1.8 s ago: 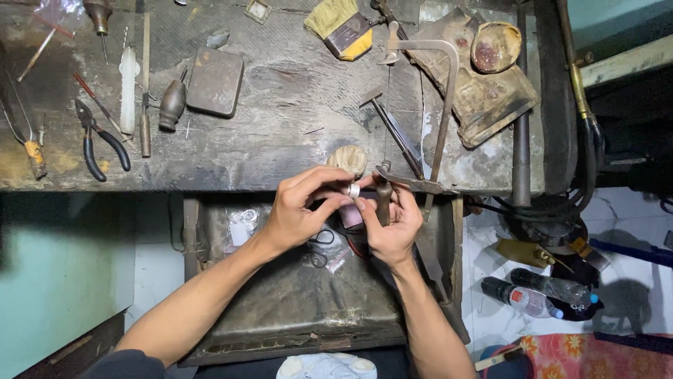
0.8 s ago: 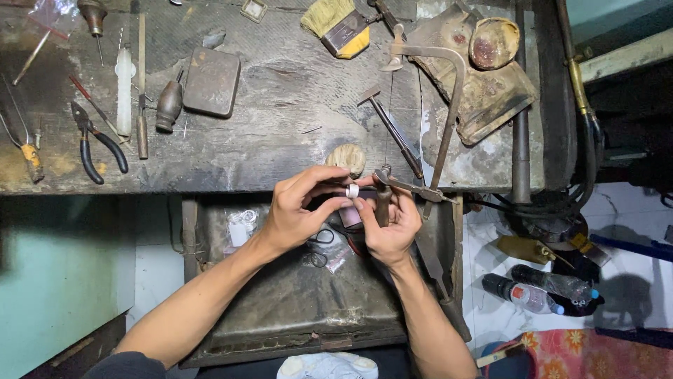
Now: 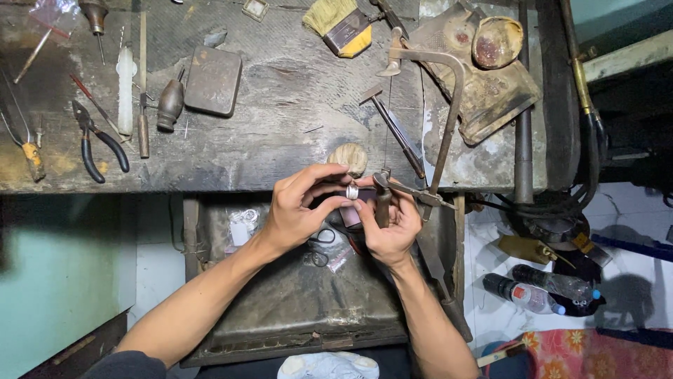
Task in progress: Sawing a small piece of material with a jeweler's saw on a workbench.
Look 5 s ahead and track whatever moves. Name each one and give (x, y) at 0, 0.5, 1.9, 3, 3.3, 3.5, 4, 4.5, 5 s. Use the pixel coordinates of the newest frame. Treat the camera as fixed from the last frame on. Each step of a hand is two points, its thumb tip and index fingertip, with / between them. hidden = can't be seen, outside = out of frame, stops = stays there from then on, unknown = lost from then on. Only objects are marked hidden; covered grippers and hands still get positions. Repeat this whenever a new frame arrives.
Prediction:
jeweler's saw: (450, 127) (451, 125) (449, 123) (450, 124) (495, 127) (488, 142) (434, 187) (413, 193) (345, 210)
silver ring: (352, 193) (353, 192) (355, 193) (354, 192) (321, 168) (302, 160) stops
white wax candle: (125, 92) (125, 92) (125, 92) (125, 92) (125, 92) (125, 92) (125, 92) (119, 89) (308, 234)
left hand: (347, 197)/(345, 170) (349, 198)/(345, 170) (349, 199)/(348, 172) (351, 198)/(352, 172) (321, 173)/(323, 160) (301, 165)/(306, 151) (290, 219)/(292, 188) (115, 100)/(112, 87) (303, 228)/(323, 219)
right hand: (360, 201)/(383, 181) (360, 198)/(382, 177) (359, 199)/(379, 175) (358, 200)/(383, 175) (380, 202)/(406, 179) (381, 222)/(408, 199) (374, 255)/(397, 225) (372, 259)/(389, 237) (343, 274)/(352, 251)

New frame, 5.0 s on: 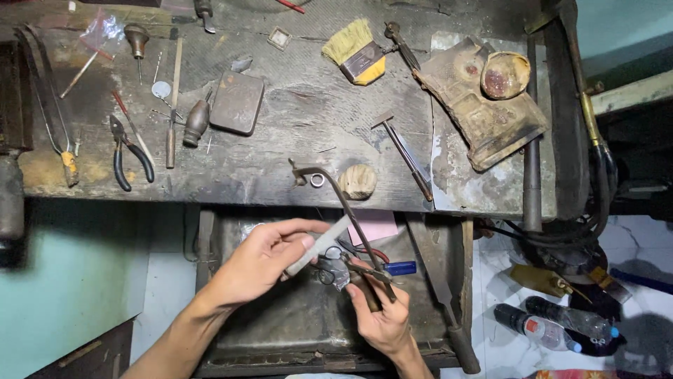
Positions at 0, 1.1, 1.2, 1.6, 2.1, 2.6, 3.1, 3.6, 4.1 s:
jeweler's saw: (354, 226) (415, 207) (416, 205) (363, 189) (351, 180) (349, 180) (348, 180) (341, 202) (353, 189)
silver ring: (317, 180) (317, 180) (320, 179) (334, 176) stops
white wax candle: (318, 246) (153, 117) stops
left hand: (313, 240)/(333, 234) (316, 196)/(323, 173) (329, 189)/(333, 177) (338, 184)/(332, 178) (330, 181)/(330, 178) (328, 180)/(329, 179) (328, 180)/(329, 182) stops
right hand: (350, 289)/(359, 267) (377, 286)/(397, 248) (377, 289)/(403, 248) (367, 263)/(365, 255) (354, 249)/(354, 235) (353, 248)/(356, 233) (351, 249)/(352, 234) (354, 266)/(353, 242) (350, 254)/(353, 236)

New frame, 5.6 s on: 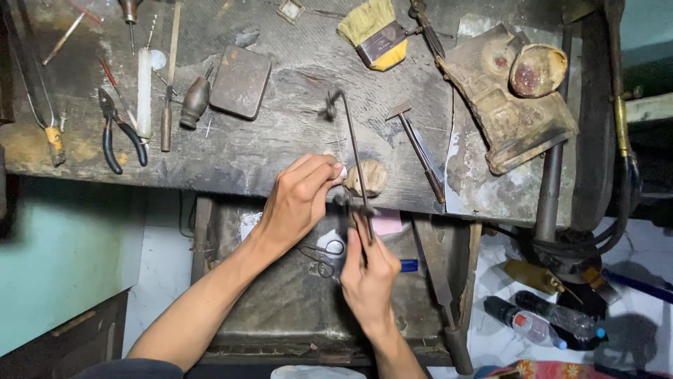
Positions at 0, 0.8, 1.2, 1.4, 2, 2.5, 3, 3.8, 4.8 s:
jeweler's saw: (357, 163) (358, 160) (358, 172) (372, 190) (363, 172) (362, 170) (360, 188) (358, 168) (362, 193)
right hand: (351, 236)/(354, 214) (351, 235)/(355, 213) (351, 245)/(353, 227) (363, 261)/(367, 244) (359, 247)/(362, 227) (357, 246)/(361, 224) (358, 259)/(360, 241) (354, 241)/(355, 226) (358, 264)/(362, 245)

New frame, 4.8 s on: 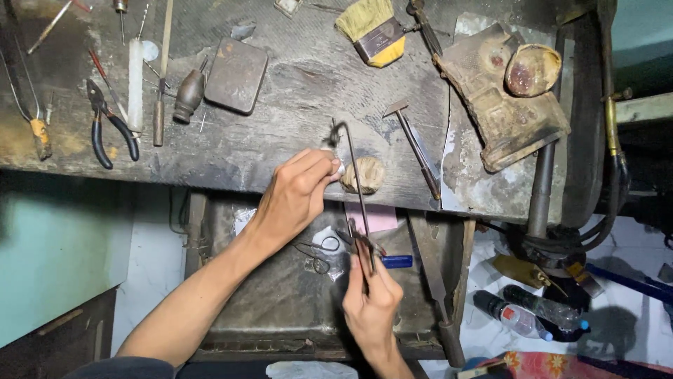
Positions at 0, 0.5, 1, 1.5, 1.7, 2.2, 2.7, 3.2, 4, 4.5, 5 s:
jeweler's saw: (359, 189) (364, 176) (360, 169) (355, 173) (356, 173) (353, 155) (362, 193) (372, 185) (359, 168) (363, 184) (355, 160)
right hand: (355, 261)/(358, 241) (361, 254)/(363, 235) (356, 246)/(359, 225) (355, 250)/(356, 232) (354, 248)/(357, 231) (351, 234)/(354, 213) (361, 272)/(366, 248) (365, 265)/(370, 245) (357, 247)/(360, 227) (360, 265)/(364, 244) (353, 238)/(352, 224)

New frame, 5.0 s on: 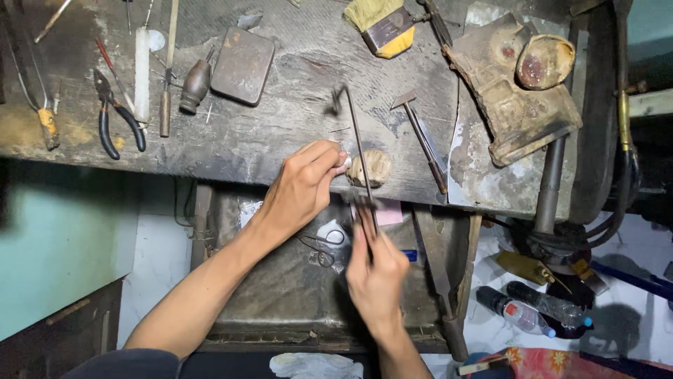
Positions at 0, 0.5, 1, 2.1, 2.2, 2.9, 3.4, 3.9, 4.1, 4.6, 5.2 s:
jeweler's saw: (361, 153) (358, 148) (365, 183) (365, 187) (364, 170) (392, 199) (394, 193) (373, 160) (375, 149) (370, 144) (369, 143)
right hand: (358, 232)/(357, 218) (355, 229)/(355, 215) (365, 262)/(367, 241) (356, 256)/(357, 243) (356, 240)/(357, 223) (361, 258)/(367, 246) (368, 255)/(376, 239) (365, 240)/(368, 217) (363, 230)/(368, 206) (361, 225)/(366, 203) (359, 224)/(364, 202)

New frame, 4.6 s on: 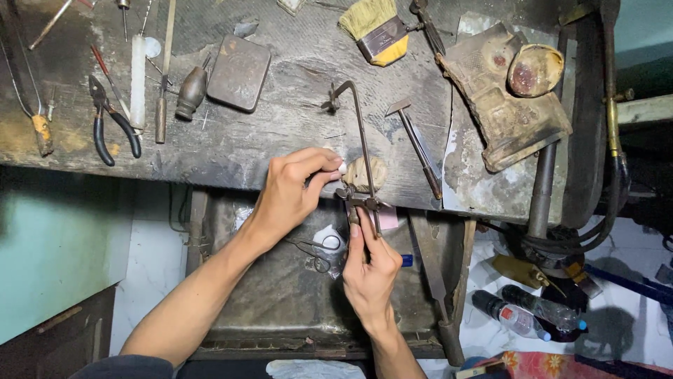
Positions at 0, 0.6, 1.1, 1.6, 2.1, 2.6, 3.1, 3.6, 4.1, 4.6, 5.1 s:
jeweler's saw: (365, 151) (365, 150) (366, 149) (369, 149) (364, 155) (360, 165) (366, 183) (357, 160) (355, 158) (369, 170) (364, 160)
right hand: (357, 231)/(361, 209) (355, 230)/(359, 208) (355, 229)/(359, 207) (356, 229)/(359, 206) (353, 234)/(356, 210) (354, 243)/(357, 218) (363, 269)/(367, 243) (354, 239)/(356, 216) (354, 238)/(356, 216) (363, 251)/(367, 227) (359, 240)/(364, 216)

